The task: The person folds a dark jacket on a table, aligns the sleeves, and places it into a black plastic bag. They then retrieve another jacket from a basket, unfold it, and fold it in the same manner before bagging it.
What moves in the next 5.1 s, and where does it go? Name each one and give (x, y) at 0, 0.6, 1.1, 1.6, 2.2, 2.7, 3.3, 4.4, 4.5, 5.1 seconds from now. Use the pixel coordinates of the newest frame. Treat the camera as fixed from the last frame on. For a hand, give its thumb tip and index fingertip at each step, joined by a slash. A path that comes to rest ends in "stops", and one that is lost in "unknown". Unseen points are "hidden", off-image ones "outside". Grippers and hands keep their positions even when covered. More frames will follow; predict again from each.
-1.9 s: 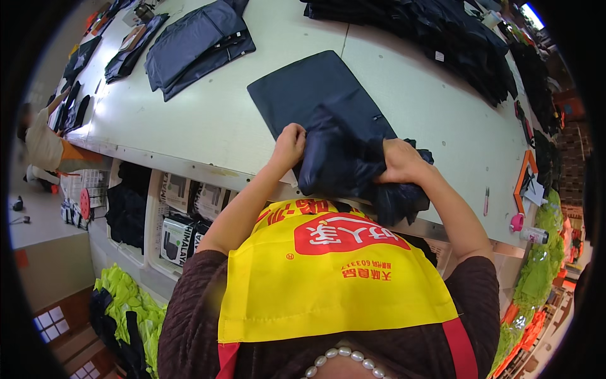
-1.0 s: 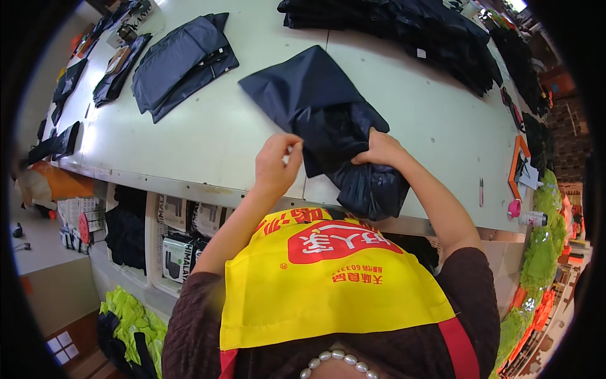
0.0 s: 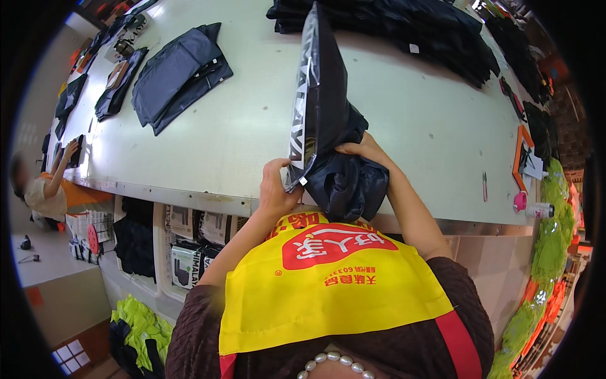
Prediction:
folded dark navy jacket: (347, 171) (348, 163) (328, 131) (336, 146) (346, 152) (354, 153) (362, 156) (360, 149) (361, 150) (358, 170)
black plastic bag with HIMALAYA label: (318, 95) (325, 101) (344, 97) (343, 100) (325, 98) (322, 99) (317, 100) (304, 112) (304, 114) (316, 113)
left hand: (298, 179)/(289, 164) (309, 211)/(301, 202) (327, 165)/(331, 164) (328, 181)/(321, 186) (348, 125)/(340, 110) (348, 118)/(345, 114) (351, 119)/(346, 119) (347, 144)/(343, 142) (345, 146)/(342, 143) (319, 165)/(323, 137)
right hand: (338, 148)/(337, 131) (336, 124)/(343, 107) (332, 153)/(352, 120) (344, 158)/(341, 149) (336, 148)/(337, 141) (336, 140)/(337, 123) (340, 137)/(342, 133) (314, 140)/(315, 131) (314, 140)/(315, 131) (316, 131)/(315, 122)

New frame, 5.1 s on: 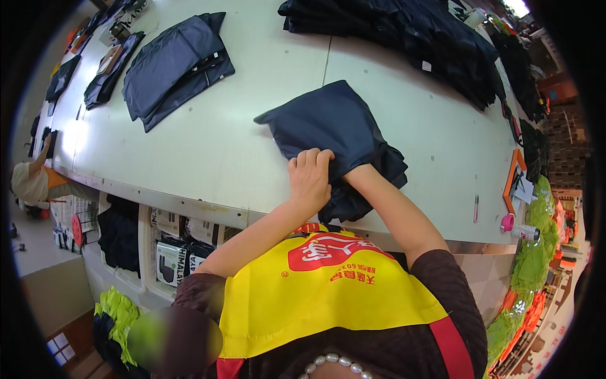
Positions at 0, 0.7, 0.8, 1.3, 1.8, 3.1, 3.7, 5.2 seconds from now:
folded dark navy jacket: (360, 189) (324, 199) (323, 196) (322, 169) (323, 165) (321, 153) (314, 157) hidden
black plastic bag with HIMALAYA label: (324, 128) (351, 147) (352, 147) (354, 140) (355, 144) (359, 147) (353, 145) (349, 140)
left hand: (323, 184)/(331, 156) (298, 167)/(304, 134) (302, 167)/(307, 133) (295, 175)/(306, 171) (319, 190)/(324, 179) (321, 201)/(325, 195) (303, 191)/(304, 183) (328, 204)/(323, 196)
right hand: (321, 146)/(321, 135) (333, 229)/(325, 204) (331, 224)/(319, 197) (337, 190)/(333, 158) (332, 168)/(333, 145) (339, 169)/(335, 125) (336, 158)/(338, 115) (340, 189)/(332, 184)

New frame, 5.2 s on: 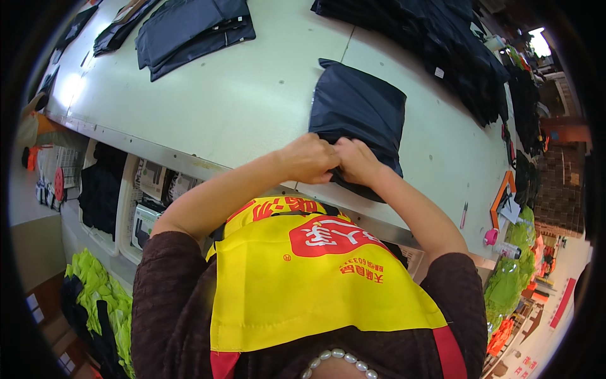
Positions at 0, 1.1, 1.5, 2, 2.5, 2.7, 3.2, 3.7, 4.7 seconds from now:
black plastic bag with HIMALAYA label: (358, 118) (349, 126) (350, 129) (348, 127) (350, 127) (351, 126) (340, 132) (345, 138) (347, 146)
left hand: (327, 177)/(323, 168) (371, 184)/(372, 178) (355, 182)/(355, 175) (318, 163)/(311, 153) (313, 160)/(311, 155) (316, 159)/(320, 154) (333, 162)/(334, 158) (335, 167)/(332, 162) (307, 133)/(308, 136)
right hand: (339, 166)/(332, 160) (365, 184)/(367, 175) (370, 191)/(381, 188) (361, 162)/(373, 158) (342, 135)/(343, 131) (343, 145)/(343, 140) (379, 165)/(387, 140) (398, 172)/(395, 178) (298, 174)/(304, 172)

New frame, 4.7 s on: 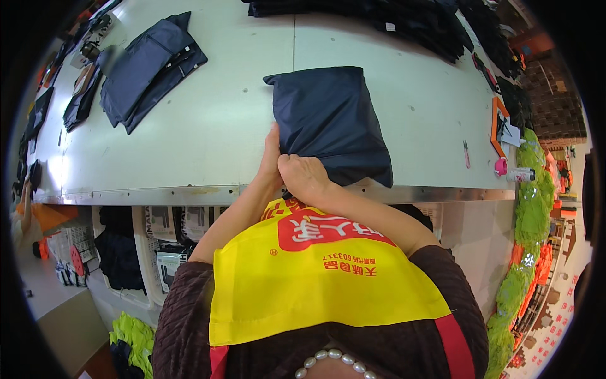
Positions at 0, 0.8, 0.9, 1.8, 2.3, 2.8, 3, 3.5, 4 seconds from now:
black plastic bag with HIMALAYA label: (328, 127) (319, 97) (292, 139) (246, 205) (184, 281) (201, 280) (201, 280) hidden hidden
left hand: (280, 128)/(284, 131) (379, 149)/(363, 97) (351, 155)/(331, 115) (212, 272)/(216, 266) (175, 330)/(179, 330) (223, 293)/(224, 293) (240, 289)/(242, 292) (201, 260)/(197, 263) (400, 201)/(414, 182)
right hand: (286, 168)/(291, 165) (387, 147)/(380, 130) (385, 143)/(382, 129) (251, 241)/(233, 210) (167, 299)/(154, 279) (231, 252)/(233, 242) (262, 238)/(267, 229) (351, 252)/(353, 252) (378, 255)/(378, 255)

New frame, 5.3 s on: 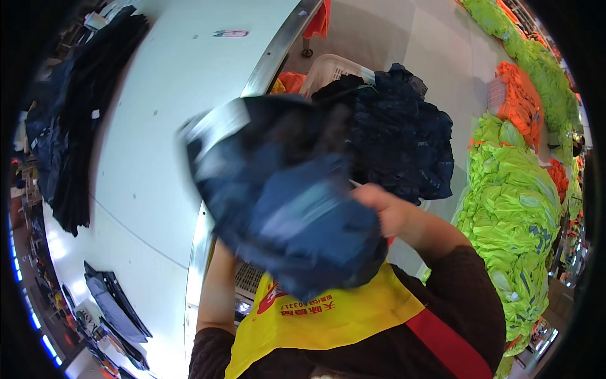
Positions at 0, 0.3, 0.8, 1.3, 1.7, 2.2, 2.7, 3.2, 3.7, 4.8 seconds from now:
dark navy hooded jacket: (284, 194) (216, 365) outside outside (142, 251) (118, 269) (139, 273) (119, 286) (113, 290) (139, 286)
left hand: (254, 205)/(251, 190) (215, 282)/(204, 271) (208, 356)/(201, 356) (133, 378)/outside (152, 266)/(135, 273) (135, 280)/(133, 278) outside (123, 263)/(120, 258) (145, 270)/(141, 266) (148, 265)/(128, 265)
right hand: (352, 236)/(324, 225) (224, 313)/(208, 310) (268, 321)/(238, 314) (108, 183)/(98, 179) (160, 153)/(150, 133) (145, 183)/(138, 168) (143, 239)/(137, 238) (108, 237)/(114, 234) (130, 253)/(122, 256) (153, 187)/(140, 193)

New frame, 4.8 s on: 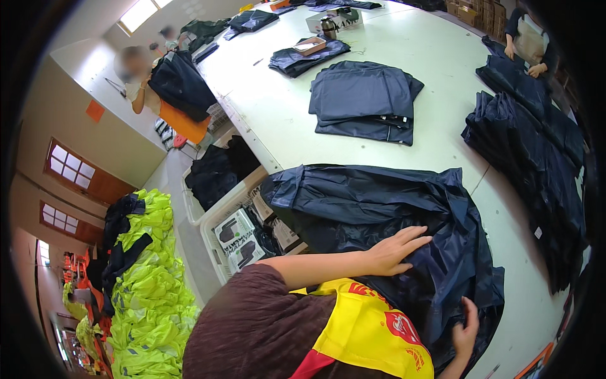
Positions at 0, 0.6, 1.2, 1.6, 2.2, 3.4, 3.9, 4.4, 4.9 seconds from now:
dark navy hooded jacket: (402, 242) (403, 244) (427, 266) (426, 262) (429, 266) (424, 267) (424, 262) (433, 259) (436, 275)
left hand: (412, 265)/(428, 245) (440, 261)/(448, 255) (423, 253)/(438, 246) (440, 241)/(458, 240) (394, 225)/(411, 216) (432, 246)/(432, 241) (420, 289)/(434, 282) (438, 245)/(448, 233) (439, 182)/(435, 177)
right hand: (457, 319)/(463, 299) (464, 304)/(473, 295) (444, 308)/(456, 298) (445, 310)/(445, 299) (499, 310)/(512, 302) (401, 299)/(406, 298) (448, 287)/(461, 279) (505, 296)/(515, 295) (498, 314)/(495, 312)

